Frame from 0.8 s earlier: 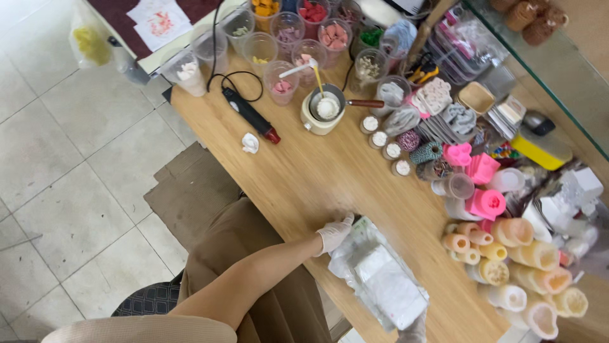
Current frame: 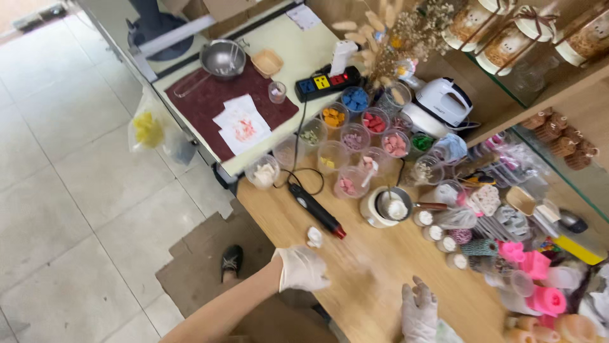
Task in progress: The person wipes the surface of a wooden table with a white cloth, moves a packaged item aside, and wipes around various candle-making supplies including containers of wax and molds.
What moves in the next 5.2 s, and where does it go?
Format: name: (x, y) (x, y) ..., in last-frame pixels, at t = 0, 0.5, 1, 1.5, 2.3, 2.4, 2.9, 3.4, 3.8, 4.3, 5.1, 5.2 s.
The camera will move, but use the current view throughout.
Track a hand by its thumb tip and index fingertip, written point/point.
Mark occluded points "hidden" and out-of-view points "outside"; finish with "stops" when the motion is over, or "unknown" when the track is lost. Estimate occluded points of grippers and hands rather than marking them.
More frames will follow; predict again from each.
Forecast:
black heat gun with red nozzle: (316, 210) (316, 210) (320, 189) (333, 186) (296, 174) (292, 187) (295, 161) (307, 82) (308, 55) (318, 33) (318, 48) (320, 47)
black power strip with colored sockets and white adapter: (328, 83) (328, 83) (328, 83) (344, 61) (353, 25) (352, 23) (342, 0) outside stops
steel melting pot with wire handle: (223, 59) (223, 59) (223, 59) (223, 59) (223, 59) (223, 59) (223, 59) (223, 59) (223, 59) (223, 59) (243, 41) (242, 37)
left hand: (332, 277)/(318, 271) (263, 112)/(265, 108) (287, 33)/(284, 31) (315, 72)/(317, 62) (326, 14)/(335, 6) (327, 7)/outside outside outside (322, 1)/(316, 2) outside (214, 22)/(222, 41) (212, 19)/(221, 36)
right hand: (407, 288)/(417, 280) (342, 150)/(350, 148) (330, 211)/(343, 194) (343, 202)/(355, 194) (318, 176)/(330, 177) (319, 188)/(319, 192) (294, 166)/(311, 160) (283, 76)/(302, 83) (279, 46)/(294, 53) (287, 25)/(294, 34) (297, 43)/(303, 54) (301, 43)/(309, 54)

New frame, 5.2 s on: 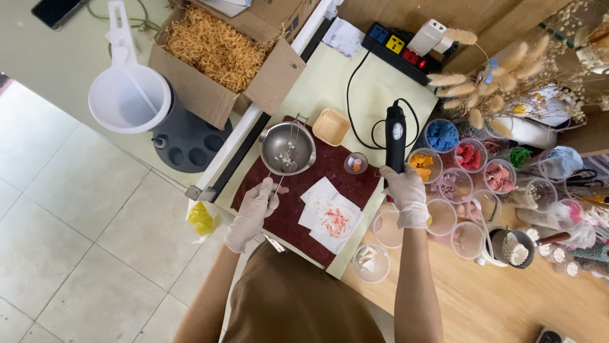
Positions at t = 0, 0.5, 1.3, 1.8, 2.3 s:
black heat gun with red nozzle: (395, 145) (387, 109) (377, 126) stops
steel melting pot with wire handle: (288, 149) (292, 155) (426, 204) outside (532, 330)
crumpled white wiping cloth: hidden hidden (360, 312) outside outside
left hand: (270, 181)/(285, 194) (273, 204)/(289, 217) (418, 279)/(430, 264) (403, 316)/(393, 300) (385, 283)/(374, 276)
right hand: (384, 166)/(391, 169) (379, 136)/(391, 136) (396, 293)/(382, 276) outside outside/(493, 342)

